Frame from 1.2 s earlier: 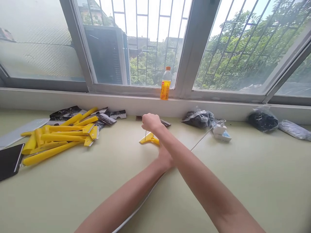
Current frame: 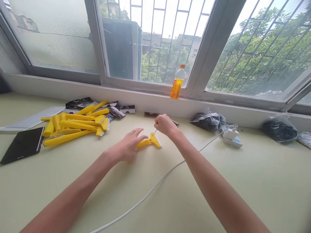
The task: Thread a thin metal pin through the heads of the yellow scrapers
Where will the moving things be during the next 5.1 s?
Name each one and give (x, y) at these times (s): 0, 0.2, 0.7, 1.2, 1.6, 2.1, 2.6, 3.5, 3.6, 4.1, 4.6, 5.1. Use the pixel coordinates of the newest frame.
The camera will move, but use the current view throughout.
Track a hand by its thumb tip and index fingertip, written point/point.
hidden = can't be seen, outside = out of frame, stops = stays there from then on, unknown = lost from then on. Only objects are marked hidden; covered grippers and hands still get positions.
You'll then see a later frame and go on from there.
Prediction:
yellow plastic scraper: (147, 142) (141, 137) (147, 130) (149, 139) (153, 141) (164, 153) (161, 153) (143, 133) (146, 132) (153, 143) (161, 159) (142, 147)
thin metal pin tool (small screwdriver): (156, 130) (157, 132) (155, 135) (151, 138) stops
left hand: (134, 148)/(149, 140) (129, 135)/(133, 132) (148, 142)/(150, 137) (154, 149)/(149, 134) (145, 146)/(145, 133) (150, 145)/(150, 145) (174, 166)/(170, 166) (149, 141)/(146, 140) (155, 146)/(149, 137) (143, 148)/(151, 136) (165, 153)/(155, 138) (143, 148)/(143, 135)
right hand: (160, 126)/(157, 129) (161, 127)/(158, 132) (160, 129)/(158, 134) (156, 132)/(153, 135) (155, 131)/(153, 135) (157, 131)/(154, 134) (157, 131)/(153, 134) (158, 130)/(156, 134) (157, 130)/(155, 134) (153, 131)/(150, 135) (154, 132)/(151, 135) (156, 131)/(153, 135)

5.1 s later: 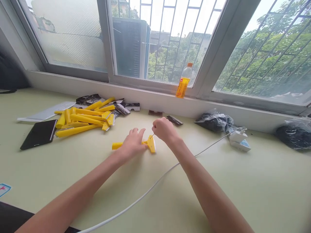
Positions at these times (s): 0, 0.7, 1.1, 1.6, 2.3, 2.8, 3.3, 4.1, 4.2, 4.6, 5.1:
yellow plastic scraper: (144, 144) (157, 139) (162, 147) (163, 151) (160, 142) (156, 142) (152, 131) (148, 134) (149, 133) (156, 134) (153, 139)
thin metal pin tool (small screwdriver): (154, 135) (152, 133) (152, 133) (154, 134) (154, 133) (158, 132) (157, 133) (148, 135) (149, 134) (161, 141) (160, 151)
left hand: (146, 144)/(146, 132) (155, 143)/(149, 129) (145, 137)/(145, 131) (147, 134)/(144, 139) (179, 174)/(184, 159) (167, 160)/(154, 165) (156, 142)/(148, 131) (148, 138)/(143, 129) (148, 138)/(144, 128) (150, 138)/(154, 135) (150, 137)/(156, 140)
right hand: (159, 129)/(156, 132) (159, 129)/(156, 133) (156, 128)/(154, 132) (159, 128)/(157, 131) (159, 128)/(158, 132) (162, 127)/(161, 132) (162, 128)/(161, 133) (149, 129)/(156, 134) (149, 128)/(158, 134) (160, 141)/(168, 148) (162, 151)/(165, 157)

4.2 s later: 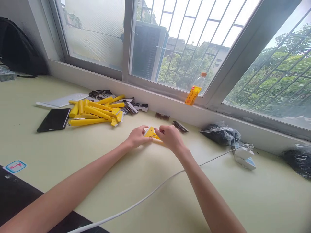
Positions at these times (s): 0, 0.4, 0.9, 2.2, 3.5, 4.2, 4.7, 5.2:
yellow plastic scraper: (155, 135) (163, 137) (159, 141) (157, 136) (158, 137) (157, 135) stops
thin metal pin tool (small screwdriver): (155, 135) (167, 145) (165, 154) (169, 152) (168, 152) (169, 151) (167, 153) (165, 152)
left hand: (154, 139)/(150, 129) (157, 140)/(160, 137) (157, 139)/(162, 142) (160, 138)/(159, 138) (161, 140)/(160, 139) (160, 142)/(163, 137) stops
right hand: (156, 129)/(164, 136) (166, 144)/(173, 152) (167, 154)/(169, 160) (172, 151)/(168, 157) (170, 151)/(169, 156) (171, 151)/(169, 153) (168, 153)/(168, 155) (167, 152)/(166, 158)

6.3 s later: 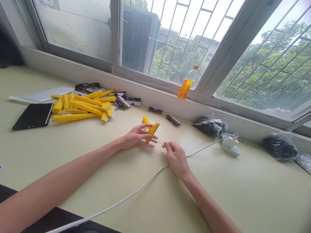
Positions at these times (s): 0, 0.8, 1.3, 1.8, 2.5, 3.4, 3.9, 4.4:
left hand: (151, 135)/(155, 127) (152, 132)/(154, 127) (154, 132)/(151, 128) (152, 127)/(156, 128) (152, 127)/(155, 127) (153, 130)/(156, 128) stops

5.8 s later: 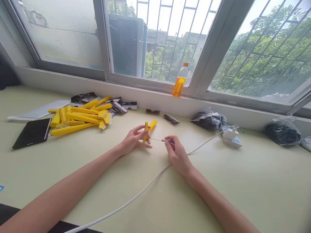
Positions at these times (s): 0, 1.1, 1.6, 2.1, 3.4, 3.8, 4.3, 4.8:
thin metal pin tool (small screwdriver): (162, 140) (163, 144) (164, 142) (165, 141) hidden (163, 145) (162, 146) (165, 144)
right hand: (166, 142)/(165, 141) (164, 143)/(166, 147) (166, 140)/(167, 144) (167, 142)/(166, 143) unknown

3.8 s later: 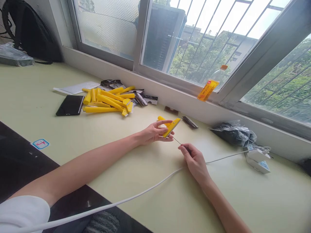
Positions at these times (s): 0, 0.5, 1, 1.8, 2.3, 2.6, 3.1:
right hand: (180, 146)/(179, 150) (182, 146)/(179, 153) (184, 145)/(185, 149) (182, 145)/(185, 151) (181, 145)/(181, 150) (182, 144)/(182, 149) (182, 144)/(180, 143)

